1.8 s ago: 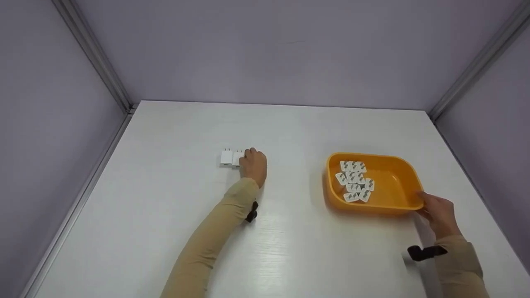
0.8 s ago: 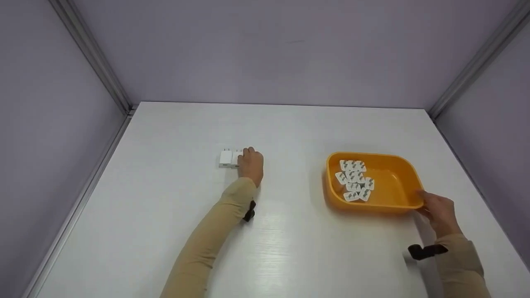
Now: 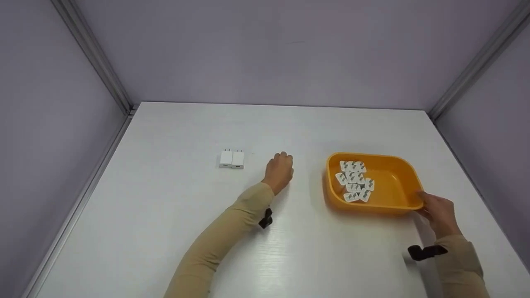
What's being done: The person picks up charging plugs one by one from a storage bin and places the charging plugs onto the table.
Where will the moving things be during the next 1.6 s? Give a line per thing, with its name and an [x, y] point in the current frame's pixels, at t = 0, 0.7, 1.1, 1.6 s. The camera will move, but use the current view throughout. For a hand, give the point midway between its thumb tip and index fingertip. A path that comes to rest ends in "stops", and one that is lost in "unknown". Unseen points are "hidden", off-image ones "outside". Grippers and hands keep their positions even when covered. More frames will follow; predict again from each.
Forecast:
left hand: [290, 163] [323, 169] [329, 172] [341, 178]

